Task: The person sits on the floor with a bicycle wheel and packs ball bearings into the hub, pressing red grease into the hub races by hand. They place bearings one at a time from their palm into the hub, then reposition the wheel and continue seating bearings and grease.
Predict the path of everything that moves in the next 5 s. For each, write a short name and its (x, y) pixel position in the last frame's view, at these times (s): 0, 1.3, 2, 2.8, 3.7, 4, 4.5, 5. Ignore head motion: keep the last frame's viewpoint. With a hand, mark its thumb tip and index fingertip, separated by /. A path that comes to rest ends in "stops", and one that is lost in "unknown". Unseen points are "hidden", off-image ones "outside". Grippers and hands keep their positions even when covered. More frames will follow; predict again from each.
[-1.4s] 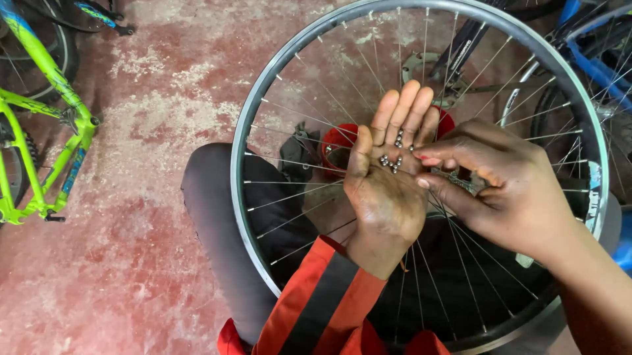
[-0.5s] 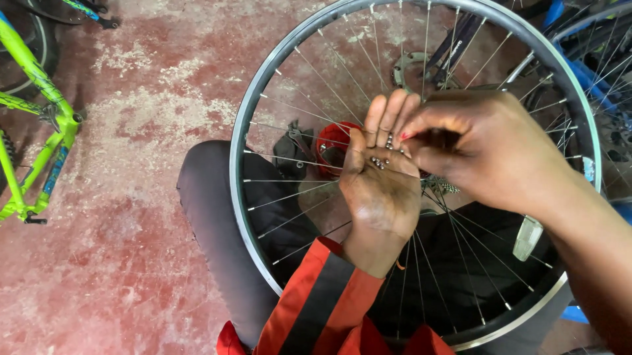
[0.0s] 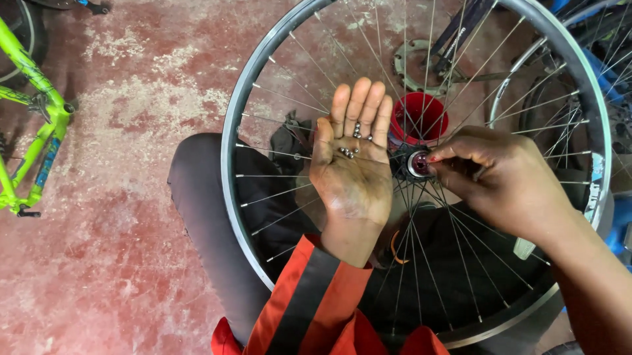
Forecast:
right hand: (443, 175)/(434, 163) (457, 179)/(443, 163) (449, 173)/(450, 161) (438, 181)/(429, 163) (452, 204)/(438, 176) (450, 209)/(429, 176) (442, 195)/(436, 167) (435, 195)/(426, 169)

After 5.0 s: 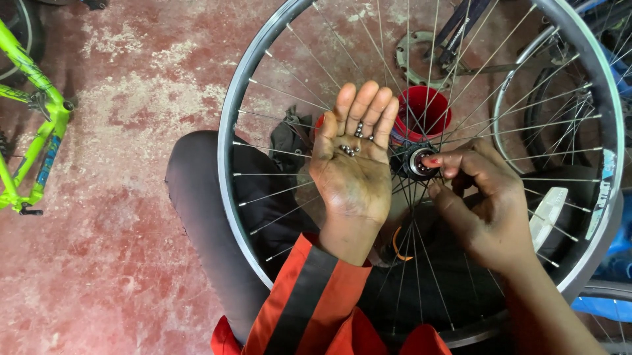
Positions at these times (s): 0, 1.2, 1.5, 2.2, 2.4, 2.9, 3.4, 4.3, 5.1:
spoked bicycle wheel: (421, 163) (421, 163) (424, 165) (431, 155) (441, 134) (417, 156) stops
handful of steel ball bearings: (354, 143) (356, 144) (357, 144) (353, 140) (349, 132) (366, 113) (374, 126) (365, 143) (368, 133)
left hand: (322, 115)/(350, 89) (326, 115)/(352, 92) (328, 116)/(354, 93) (321, 111)/(347, 86) (313, 99)/(338, 69) (333, 82)/(362, 54) (340, 95)/(372, 68) (350, 106)/(382, 73) (337, 104)/(363, 79)
right hand: (435, 193)/(426, 166) (436, 205)/(431, 173) (402, 200)/(462, 143) (425, 189)/(478, 137) (454, 170)/(493, 92) (458, 168)/(419, 100) (454, 147)/(457, 124) (391, 151)/(371, 140) (429, 163)/(429, 148)

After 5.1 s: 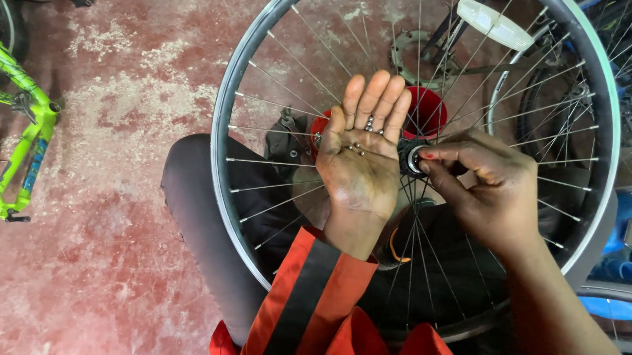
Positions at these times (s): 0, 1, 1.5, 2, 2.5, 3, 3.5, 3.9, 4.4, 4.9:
right hand: (426, 168)/(426, 153) (442, 169)/(445, 156) (424, 175)/(418, 157) (447, 165)/(446, 139) (442, 193)/(429, 163) (434, 191)/(426, 164) (437, 192)/(430, 170) (435, 198)/(426, 170) (446, 197)/(428, 169) (441, 192)/(425, 160)

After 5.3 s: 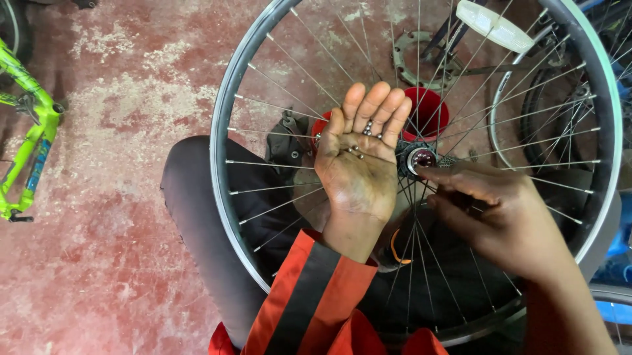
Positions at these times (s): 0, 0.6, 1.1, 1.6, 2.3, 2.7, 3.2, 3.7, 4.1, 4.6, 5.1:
spoked bicycle wheel: (416, 160) (416, 160) (416, 160) (416, 160) (416, 160) (416, 160) (421, 161) (453, 127) (546, 42) (514, 107) (483, 128)
handful of steel ball bearings: (362, 140) (362, 139) (364, 140) (364, 140) (395, 154) (395, 151) (389, 151) hidden hidden hidden hidden
left hand: (331, 112)/(359, 90) (330, 110)/(359, 90) (331, 111)/(359, 92) (332, 111)/(358, 92) (369, 121)/(405, 96) (361, 117)/(400, 98) (354, 118)/(388, 100) (254, 104)/(277, 117) (199, 106)/(221, 138) (347, 151)/(363, 151) (379, 150)/(387, 162)
right hand: (440, 211)/(422, 177) (423, 215)/(411, 164) (450, 200)/(429, 154) (440, 208)/(437, 165) (423, 174)/(412, 147) (455, 169)/(500, 108) (412, 213)/(466, 127) (439, 163)/(533, 94) (556, 62)/(608, 17) (486, 124)/(480, 112) (439, 137)/(412, 133)

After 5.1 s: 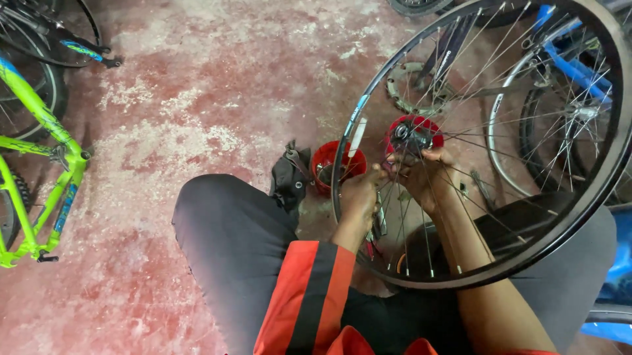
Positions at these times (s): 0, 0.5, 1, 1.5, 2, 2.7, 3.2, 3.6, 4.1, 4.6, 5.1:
spoked bicycle wheel: (469, 140) (465, 139) (468, 133) (443, 100) (403, 118) (386, 123) (383, 121) (387, 119) (411, 114) (454, 165) (426, 180)
left hand: (374, 166)/(384, 177) (388, 166)/(381, 166) (387, 155)/(377, 167) (370, 136)/(364, 143) (339, 152)/(338, 153) (328, 154)/(326, 160) (330, 153)/(326, 160) (331, 159)/(328, 159) (339, 161)/(335, 169) (376, 204)/(364, 218) (368, 212)/(359, 217)
right hand: (429, 151)/(404, 149) (447, 144)/(415, 140) (473, 132)/(433, 116) (447, 159)/(455, 143) (409, 154)/(404, 153) (406, 149)/(397, 155) (409, 157)/(405, 164) (408, 148)/(404, 151) (488, 120)/(466, 105) (630, 66)/(611, 62) (432, 193)/(472, 127)

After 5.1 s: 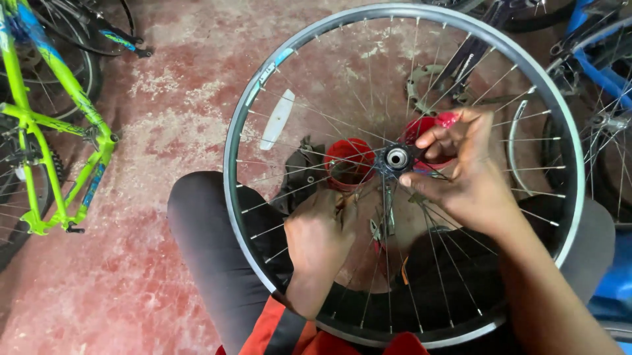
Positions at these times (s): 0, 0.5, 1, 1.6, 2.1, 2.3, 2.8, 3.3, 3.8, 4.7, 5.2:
spoked bicycle wheel: (402, 170) (411, 160) (413, 168) (394, 176) (376, 158) (372, 156) (372, 158) (375, 159) (365, 160) (375, 163) (381, 159)
left hand: (348, 199)/(339, 203) (346, 171)/(341, 187) (345, 166)/(337, 157) (357, 86)/(378, 93) (337, 87)/(361, 90) (336, 87)/(359, 91) (341, 90)/(363, 93) (339, 89)/(363, 93) (337, 91)/(358, 95) (338, 90)/(362, 93) (321, 80)/(347, 86)
right hand: (409, 184)/(448, 121) (409, 182)/(457, 118) (454, 180)/(486, 106) (430, 187)/(453, 115) (401, 222)/(397, 164) (398, 215)/(394, 163) (389, 209)/(388, 172) (395, 205)/(398, 170) (377, 198)/(379, 174) (362, 191)/(438, 140) (349, 176)/(430, 131)

